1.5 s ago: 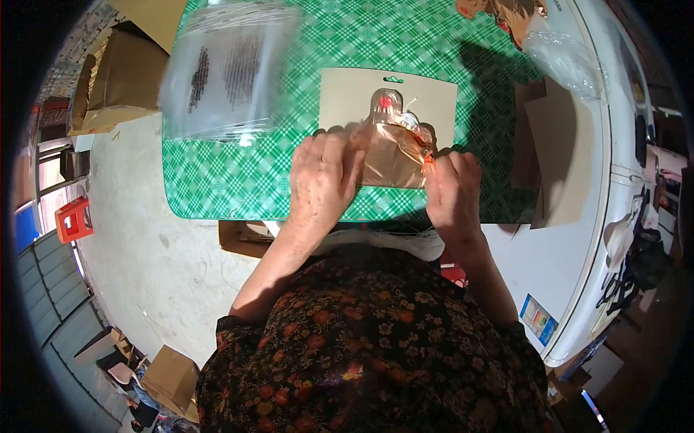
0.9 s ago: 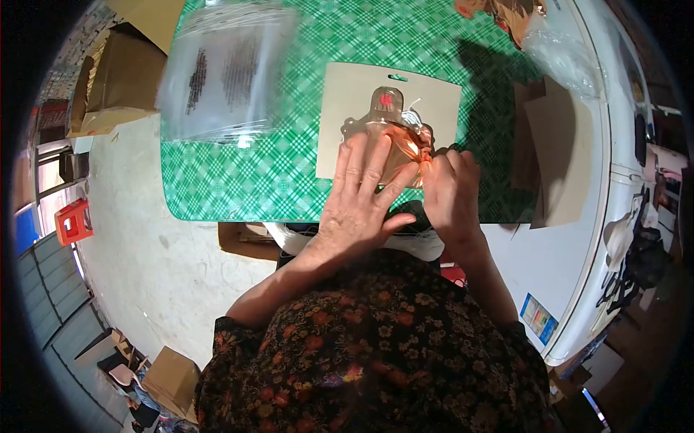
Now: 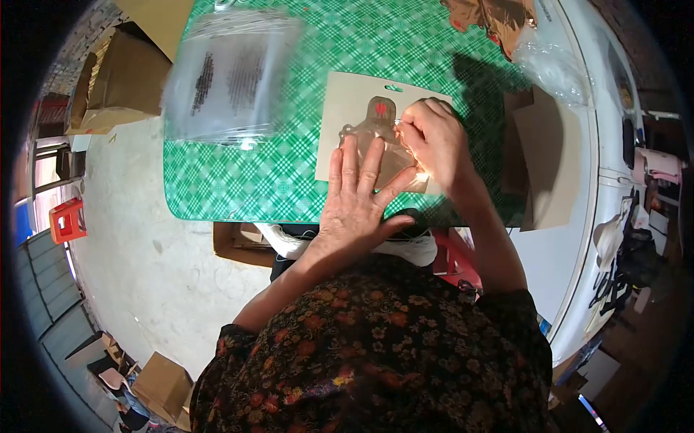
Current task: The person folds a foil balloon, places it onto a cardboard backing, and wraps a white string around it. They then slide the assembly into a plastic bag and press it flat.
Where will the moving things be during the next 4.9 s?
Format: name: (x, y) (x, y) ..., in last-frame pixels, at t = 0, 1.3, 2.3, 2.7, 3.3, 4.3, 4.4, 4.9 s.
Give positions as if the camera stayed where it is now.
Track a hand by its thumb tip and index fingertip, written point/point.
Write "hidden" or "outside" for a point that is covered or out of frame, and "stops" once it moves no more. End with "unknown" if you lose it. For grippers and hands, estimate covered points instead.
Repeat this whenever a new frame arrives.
cardboard backing with hang slot: (385, 134) (382, 128) (382, 130) (382, 130) (382, 130) (384, 134) (384, 134) (392, 90)
right hand: (405, 125)/(411, 121) (392, 143)/(405, 139) (390, 142)/(386, 110) (383, 156)/(391, 141) (399, 122)/(397, 106) (397, 93)/(408, 80) (397, 90)/(408, 79) (394, 41)/(401, 37)

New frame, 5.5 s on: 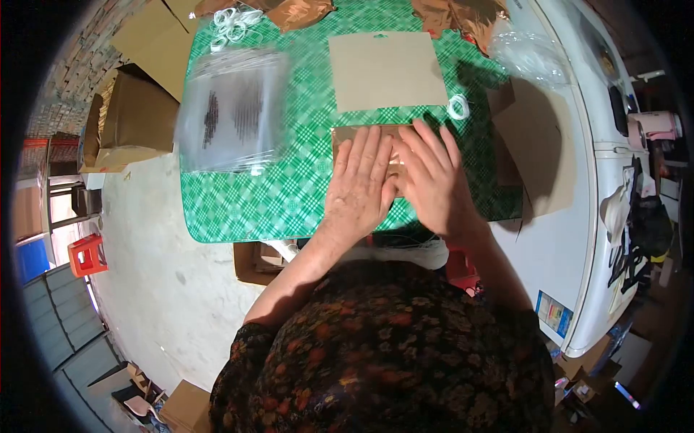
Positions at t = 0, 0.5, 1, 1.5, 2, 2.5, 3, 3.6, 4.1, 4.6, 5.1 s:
copper foil balloon: (375, 157) (374, 155) (373, 159) (372, 159) (346, 119) (297, 83) (270, 99) (387, 170) stops
cardboard backing with hang slot: (387, 70) (387, 70) (387, 70) (387, 70) (387, 70) (387, 70) (386, 92) (377, 160) stops
coil of white string: (458, 107) (458, 107) (458, 107) (458, 107) (450, 117) (395, 75) (395, 95) hidden hidden hidden hidden
left hand: (391, 179)/(383, 137) (386, 172)/(381, 130) (380, 149)/(368, 113) (380, 156)/(376, 138) (333, 107)/(339, 101) (265, 79)/(275, 73) (243, 103)/(248, 86) (381, 189)/(382, 185) (391, 197)/(390, 191) (391, 197)/(390, 182) (391, 170)/(394, 132)
right hand: (399, 180)/(401, 139) (389, 213)/(395, 161) (387, 214)/(393, 162) (408, 183)/(418, 140) (448, 128)/(451, 128) (399, 84)/(397, 76) (388, 69)/(382, 48) (460, 131)/(451, 115) (409, 199)/(404, 166) (407, 196)/(404, 183) (405, 195)/(402, 179)

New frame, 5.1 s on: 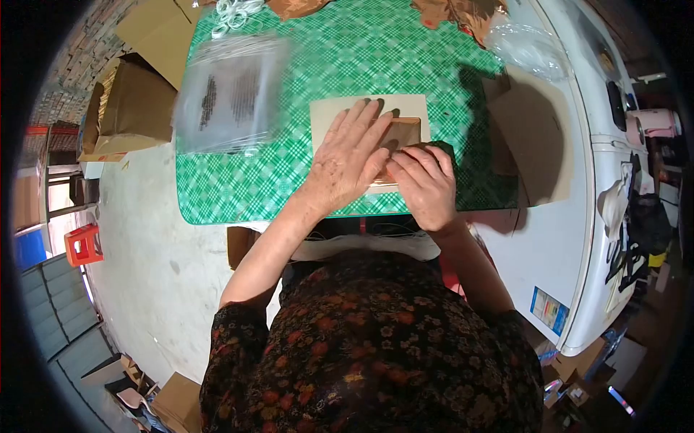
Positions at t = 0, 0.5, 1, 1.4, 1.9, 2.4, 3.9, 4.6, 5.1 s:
left hand: (383, 152)/(387, 115) (392, 160)/(393, 120) (381, 162)/(384, 116) (337, 124)/(330, 82) (318, 139)/(315, 125) (330, 118)/(322, 122) (332, 129)/(333, 121) (329, 126)/(333, 118) (338, 125)/(332, 116)
right hand: (398, 179)/(394, 162) (400, 200)/(398, 171) (366, 171)/(396, 118) (369, 169)/(400, 117) (369, 169)/(396, 117) (368, 170)/(392, 117) (367, 172)/(390, 119) (368, 173)/(381, 123) unknown

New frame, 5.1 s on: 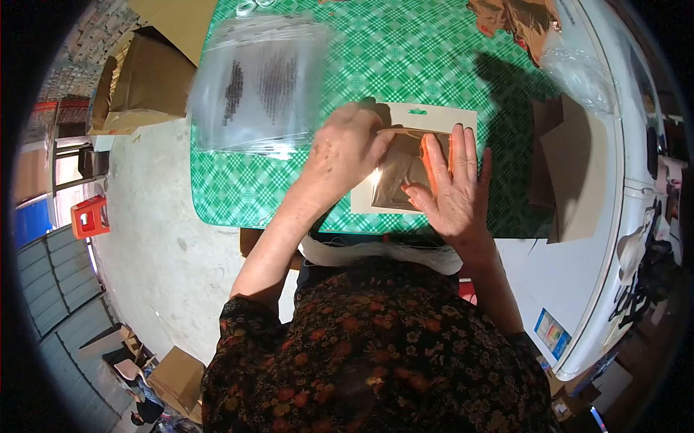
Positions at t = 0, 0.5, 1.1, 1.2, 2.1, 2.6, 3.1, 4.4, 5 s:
copper foil balloon: (415, 170) (416, 169) (415, 167) (415, 167) (419, 169) (415, 170) (425, 171) (428, 214) (435, 204)
cardboard backing with hang slot: (414, 159) (414, 159) (414, 159) (414, 159) (414, 159) (414, 159) (414, 159) (421, 210) (428, 197)
left hand: (383, 136)/(377, 124) (382, 127)/(375, 120) (446, 186)/(430, 130) (448, 186)/(425, 129) (400, 161)/(390, 105) (441, 176)/(430, 125) (436, 170)/(431, 125) (358, 143)/(326, 109) (289, 92)/(276, 93)

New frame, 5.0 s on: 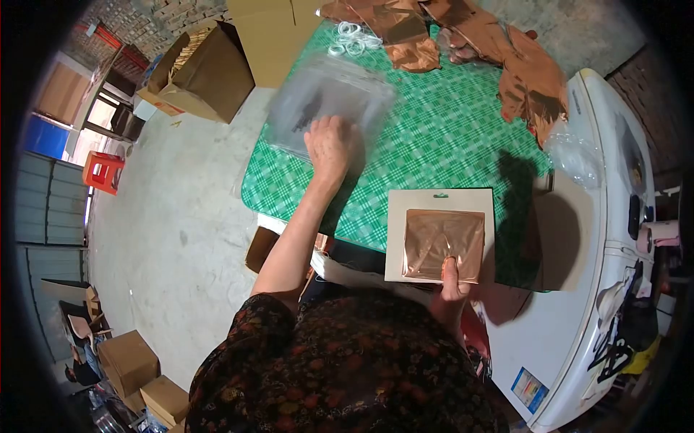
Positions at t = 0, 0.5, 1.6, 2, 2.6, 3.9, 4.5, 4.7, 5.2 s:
copper foil balloon: (444, 246) (448, 245) (447, 245) (445, 242) (459, 238) (459, 249) (460, 249) (465, 248) (465, 246)
cardboard backing with hang slot: (440, 236) (445, 235) (443, 235) (442, 233) (460, 229) (460, 245) (460, 244) stops
clear plastic bag with printed warning: (329, 111) (331, 115) (335, 114) (338, 113) (428, 158) (436, 180) stops
left hand: (355, 128)/(345, 126) (339, 123)/(336, 120) (346, 130)/(335, 133) (341, 129)/(332, 131) (427, 187)/(428, 182) (437, 211)/(435, 201) (444, 206)/(440, 195) (448, 203)/(443, 192) (447, 205)/(442, 198)
right hand: (446, 264)/(455, 248) (451, 264)/(462, 242) (452, 262)/(467, 239) (449, 262)/(451, 245) (467, 256)/(485, 233) (470, 262)/(473, 241) (471, 260)/(472, 241) (476, 259)/(474, 241) (476, 254)/(464, 251)

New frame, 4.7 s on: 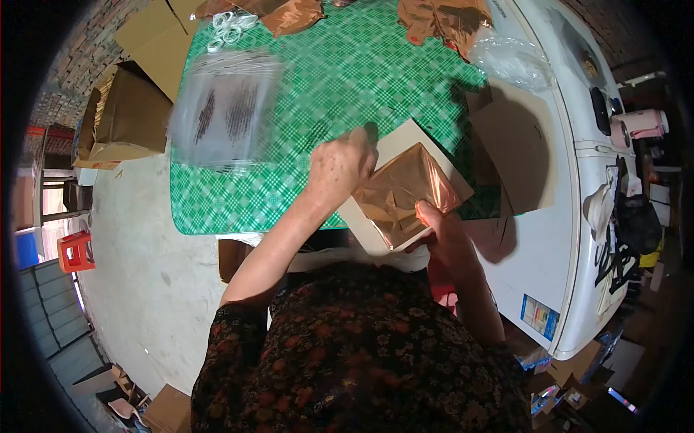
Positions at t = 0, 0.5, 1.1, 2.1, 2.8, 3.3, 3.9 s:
copper foil balloon: (406, 195) (405, 193) (402, 193) (393, 172) (363, 205) (338, 205) (350, 202)
cardboard backing with hang slot: (401, 191) (400, 189) (397, 190) (392, 164) (359, 196) (334, 195) (349, 193)
clear plastic bag with printed warning: (347, 132) (347, 134) (348, 136) (368, 107) (348, 138) (323, 140) (339, 136)
left hand: (369, 153)/(359, 144) (368, 156)/(359, 150) (372, 161)/(363, 155) (342, 139)/(328, 117) (323, 207)/(326, 194) (295, 212)/(295, 197) (310, 206)/(311, 193)
right hand: (420, 204)/(415, 184) (420, 198)/(407, 199) (415, 198)/(407, 188) (406, 185)/(401, 166) (377, 218)/(364, 210) (517, 107)/(518, 114) (510, 60)/(513, 62)

